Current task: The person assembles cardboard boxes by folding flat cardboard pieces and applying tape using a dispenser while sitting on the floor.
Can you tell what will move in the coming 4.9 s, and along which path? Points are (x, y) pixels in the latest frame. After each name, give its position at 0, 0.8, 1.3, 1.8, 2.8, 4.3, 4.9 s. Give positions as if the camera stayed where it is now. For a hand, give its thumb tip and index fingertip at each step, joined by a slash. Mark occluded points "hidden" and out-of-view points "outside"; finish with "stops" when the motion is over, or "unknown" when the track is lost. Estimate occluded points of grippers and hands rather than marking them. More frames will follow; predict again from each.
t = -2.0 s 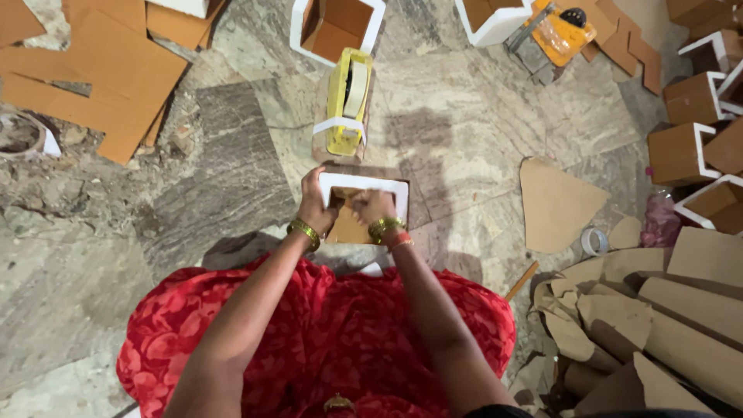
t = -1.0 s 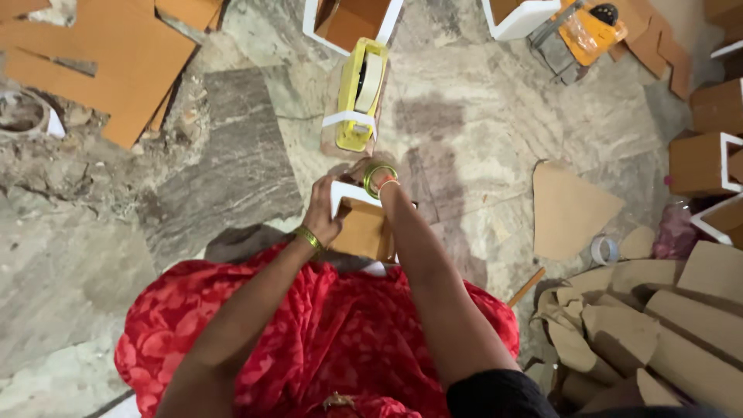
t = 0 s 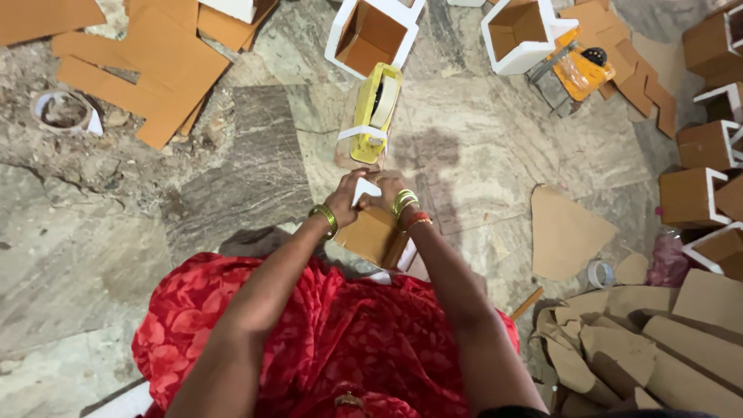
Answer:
foam-lined cardboard corner box: (374, 228) (373, 211) (368, 226) (369, 217) (379, 224) (378, 235) (345, 201)
left hand: (358, 207)/(362, 171) (348, 189)/(349, 174) (358, 196)/(364, 176) (362, 185)/(371, 168) (363, 197)/(360, 179) (358, 201)/(347, 183) (354, 185)/(363, 164)
right hand: (363, 203)/(365, 176) (374, 185)/(386, 159) (381, 130)/(381, 140) (371, 203)/(368, 201) (387, 173)/(391, 172) (364, 206)/(366, 190) (383, 181)/(392, 159)

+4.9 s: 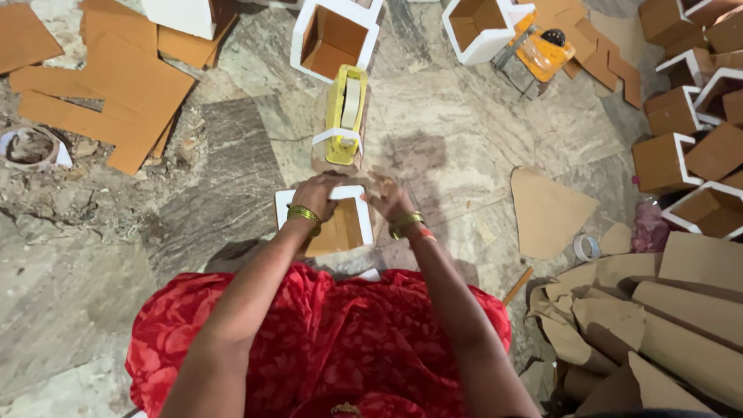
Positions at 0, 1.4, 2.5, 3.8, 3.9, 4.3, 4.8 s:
foam-lined cardboard corner box: (329, 219) (325, 225) (327, 227) (328, 243) (328, 243) (327, 238) (360, 223)
left hand: (336, 202)/(343, 181) (334, 215)/(337, 189) (329, 210)/(328, 197) (335, 223)/(338, 208) (343, 225)/(343, 192) (277, 223)/(280, 203) (334, 301)/(374, 275)
right hand: (364, 196)/(371, 173) (336, 224)/(333, 227) (346, 156)/(342, 158) (343, 217)/(343, 207) (340, 229)/(341, 209) (356, 220)/(354, 202) (392, 221)/(413, 237)

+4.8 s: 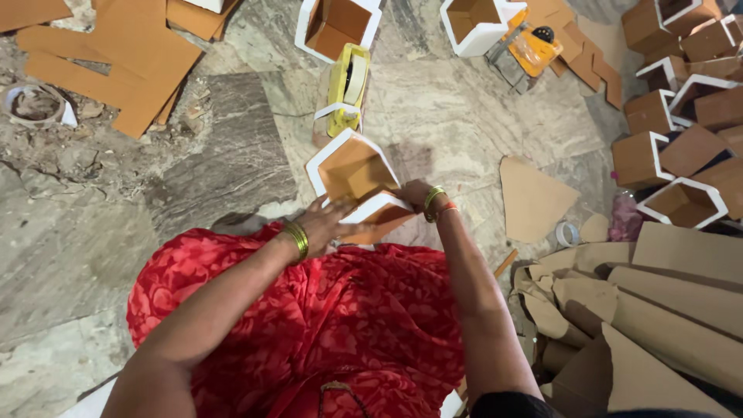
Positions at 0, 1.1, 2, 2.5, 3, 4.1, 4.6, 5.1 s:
foam-lined cardboard corner box: (360, 186) (335, 183) (332, 194) (338, 205) (359, 209) (340, 166) (354, 189) (362, 181)
left hand: (334, 249)/(373, 225) (326, 139)/(327, 133) (341, 167)/(323, 147) (347, 175)/(329, 148) (363, 217)/(361, 179) (303, 134)/(299, 127) (293, 154)/(317, 165) (329, 168)/(303, 147)
right hand: (389, 190)/(409, 208) (369, 135)/(360, 136) (355, 132)/(354, 135) (345, 152)/(348, 152) (405, 174)/(413, 175) (405, 202)/(432, 174) (385, 196)/(390, 190) (382, 190)/(395, 171)

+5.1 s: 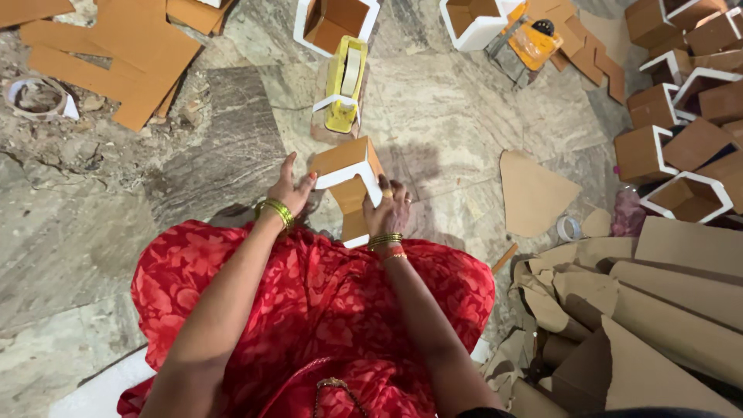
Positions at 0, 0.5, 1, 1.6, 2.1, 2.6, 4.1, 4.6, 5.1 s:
foam-lined cardboard corner box: (349, 188) (332, 197) (329, 194) (331, 197) (325, 204) (326, 199) (353, 211) (359, 179) (341, 298)
left hand: (317, 177)/(292, 156) (326, 168)/(320, 153) (323, 167)/(319, 152) (326, 163)/(319, 153) (333, 179)/(315, 158) (334, 174)/(315, 152) (331, 181)/(328, 171) (303, 159)/(315, 155) (293, 192)/(295, 189)
right hand: (369, 197)/(381, 178) (333, 187)/(339, 181) (339, 113)/(344, 121) (351, 176)/(346, 172) (350, 149)/(355, 149) (341, 131)/(337, 133) (348, 205)/(379, 157) (401, 215)/(421, 180) (375, 266)/(366, 245)

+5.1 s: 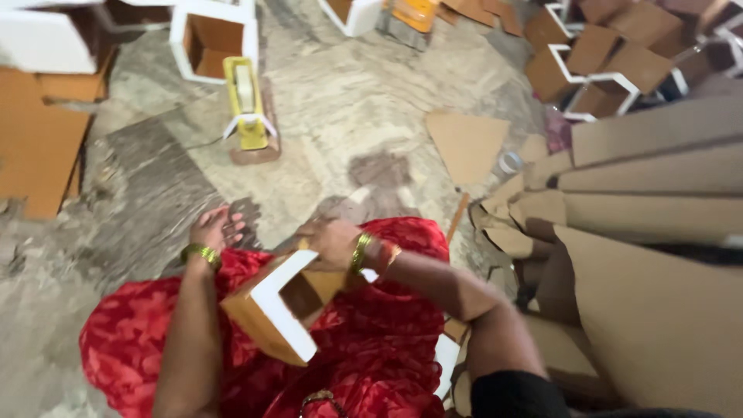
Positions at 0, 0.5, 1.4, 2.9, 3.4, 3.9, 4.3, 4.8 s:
L-shaped cardboard piece: hidden hidden hidden outside outside outside (38, 276) (82, 276)
left hand: (225, 212)/(228, 208) (243, 216)/(244, 215) (248, 241)/(243, 231) outside outside (116, 305)/(115, 297) outside (48, 329)/(15, 312)
right hand: (312, 262)/(298, 245) (512, 165)/(516, 165) (417, 204)/(406, 197) (101, 222)/(104, 211) (30, 216)/(14, 230) (93, 245)/(81, 231) (110, 208)/(101, 194) (132, 208)/(124, 201)

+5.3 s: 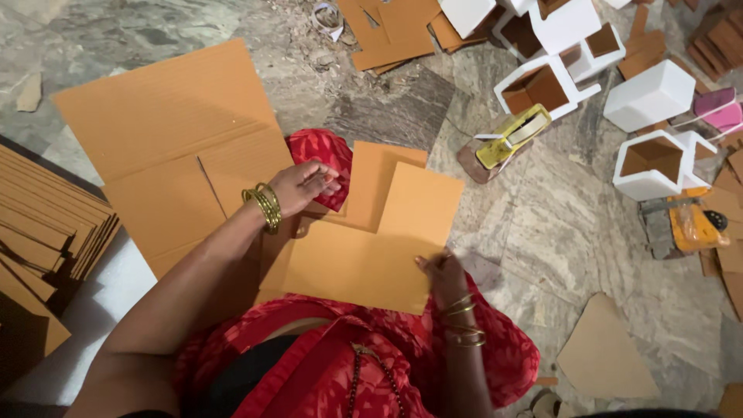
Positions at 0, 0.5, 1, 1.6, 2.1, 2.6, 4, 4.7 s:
L-shaped cardboard piece: (377, 250) (386, 238) (408, 237) (524, 232) (501, 253) stops
L-shaped cardboard piece: (367, 192) (359, 224) (409, 231) (525, 229) (501, 253) stops
large slotted cardboard sheet: (186, 174) (186, 174) (186, 174) (186, 174) (186, 174) (164, 232) (374, 227) (379, 223)
left hand: (325, 178)/(332, 179) (361, 248)/(366, 226) (320, 206)/(308, 166) (325, 203)/(328, 196) (356, 262)/(336, 260) (366, 274)/(361, 267) (419, 232)/(405, 216) (415, 220)/(423, 216)
right hand: (417, 259)/(422, 248) (407, 250)/(413, 249) (408, 257)/(411, 253) (537, 254)/(542, 259) (447, 199)/(425, 191) (283, 234)/(296, 215) (453, 234)/(458, 241) (426, 208)/(433, 217)

